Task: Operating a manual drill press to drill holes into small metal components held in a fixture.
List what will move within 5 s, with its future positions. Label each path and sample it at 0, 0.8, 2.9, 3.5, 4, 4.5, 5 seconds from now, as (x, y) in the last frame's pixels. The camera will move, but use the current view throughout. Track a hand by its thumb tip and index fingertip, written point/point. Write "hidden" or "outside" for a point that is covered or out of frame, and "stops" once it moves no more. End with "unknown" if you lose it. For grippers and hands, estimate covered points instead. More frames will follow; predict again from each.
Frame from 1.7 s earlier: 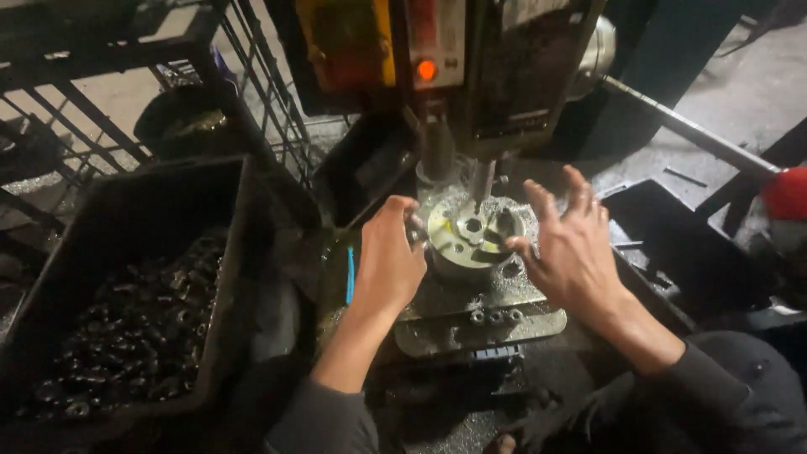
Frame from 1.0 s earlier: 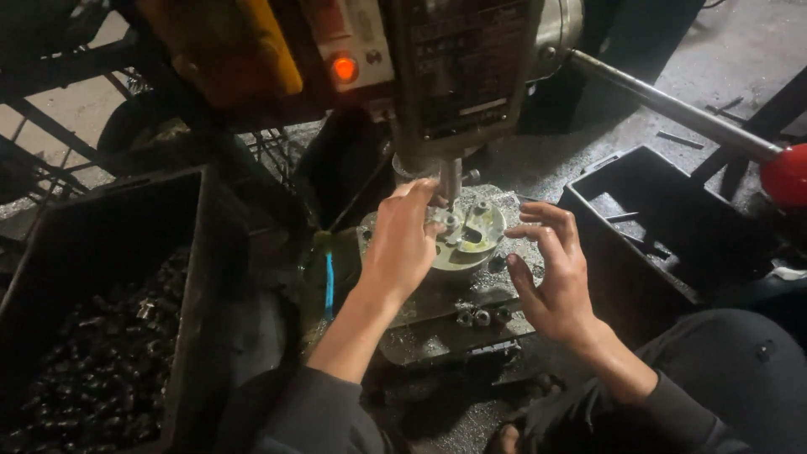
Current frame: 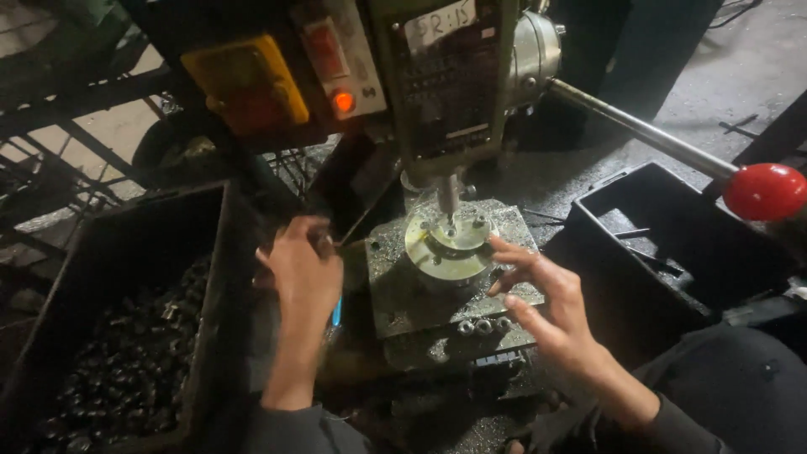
blue toothbrush: (337, 310) (336, 276) (433, 268) (328, 269) (337, 277) (337, 292) (337, 292)
drill press feed handle with red knob: (649, 134) (649, 134) (627, 87) (630, 147) (583, 148) stops
thin metal pin: hidden (519, 277) hidden hidden (603, 231) (632, 243) (627, 244)
left hand: (325, 245)/(327, 229) (356, 312)/(330, 284) (432, 303)/(430, 259) (328, 318)/(320, 277) (336, 316)/(318, 279) (329, 294)/(294, 278) (148, 369)/(137, 373)
right hand: (505, 297)/(493, 260) (523, 280)/(522, 261) outside/(805, 96) (652, 249)/(718, 193) (611, 213)/(608, 225) (553, 243)/(570, 247) (571, 238)/(575, 234)

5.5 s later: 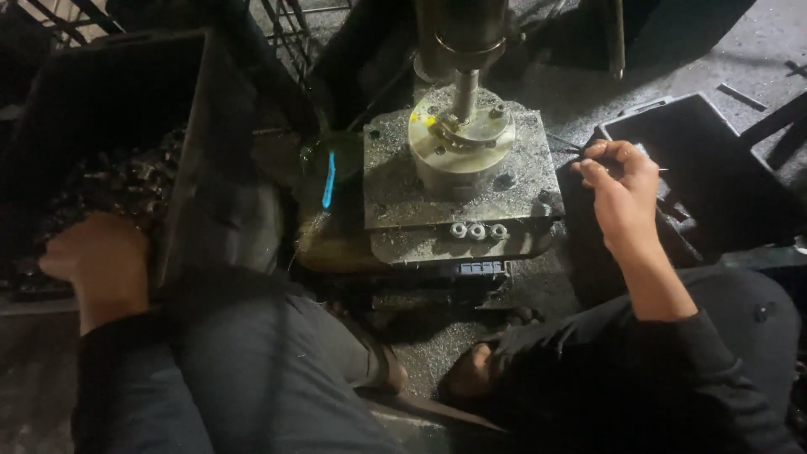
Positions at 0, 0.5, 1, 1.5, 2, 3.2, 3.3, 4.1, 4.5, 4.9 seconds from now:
thin metal pin: (637, 168) (629, 171) (627, 173) (586, 173) hidden hidden hidden hidden hidden (503, 216)
left hand: (120, 232)/(110, 241) (107, 235)/(102, 241) (105, 210)/(43, 230) (273, 150)/(286, 141) (378, 237)/(392, 213) (365, 242)/(391, 217) (372, 240)/(404, 187) (407, 147)/(429, 132) (454, 139)/(448, 119) (448, 131)/(436, 138)
right hand: (586, 162)/(589, 158) (577, 165)/(578, 161) (572, 170)/(569, 166) (562, 178)/(567, 163) (534, 184)/(540, 157) (494, 130)/(495, 87) (500, 147)/(488, 102) (511, 215)/(495, 187) (491, 213)/(507, 177) (513, 206)/(514, 180)

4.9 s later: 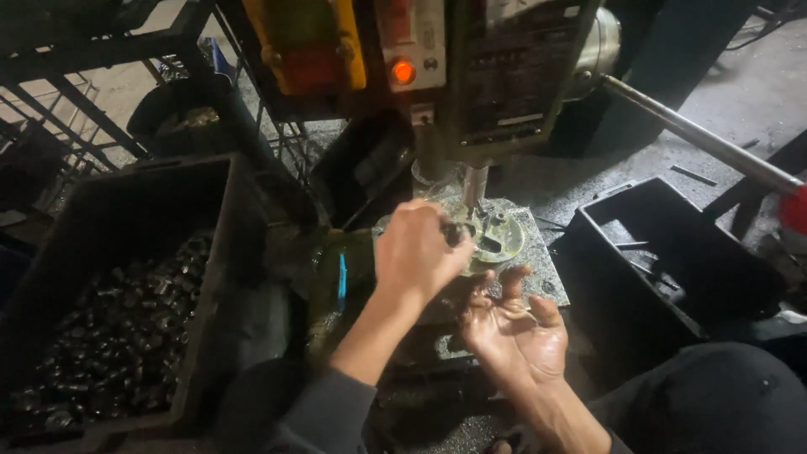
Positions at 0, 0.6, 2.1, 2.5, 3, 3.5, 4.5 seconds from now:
thin metal pin: (523, 313) hidden hidden hidden hidden hidden (573, 312)
left hand: (461, 236)/(450, 241) (728, 387)/(729, 343) (459, 234)/(460, 186) (457, 238)/(462, 199) (393, 228)/(412, 183) (343, 273)/(319, 266) (354, 320)/(332, 297)

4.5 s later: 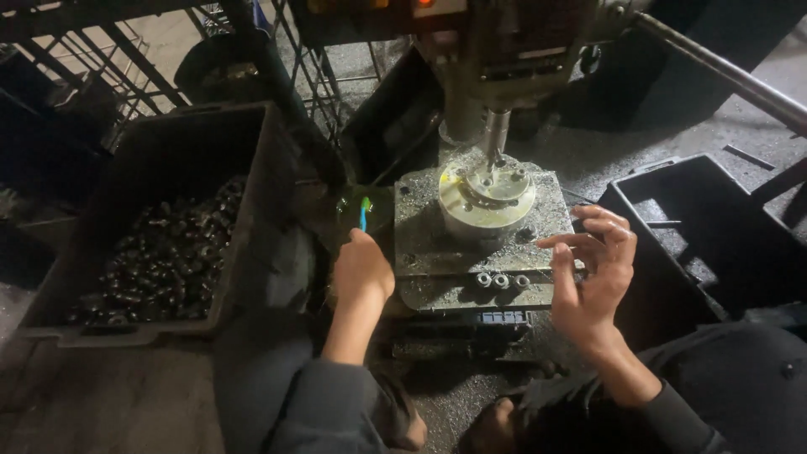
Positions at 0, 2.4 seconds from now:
blue toothbrush: (363, 221) (472, 227)
drill press feed handle with red knob: (719, 71) (701, 76)
left hand: (370, 262)/(351, 240) (464, 272)/(465, 230)
right hand: (562, 242)/(582, 227) outside

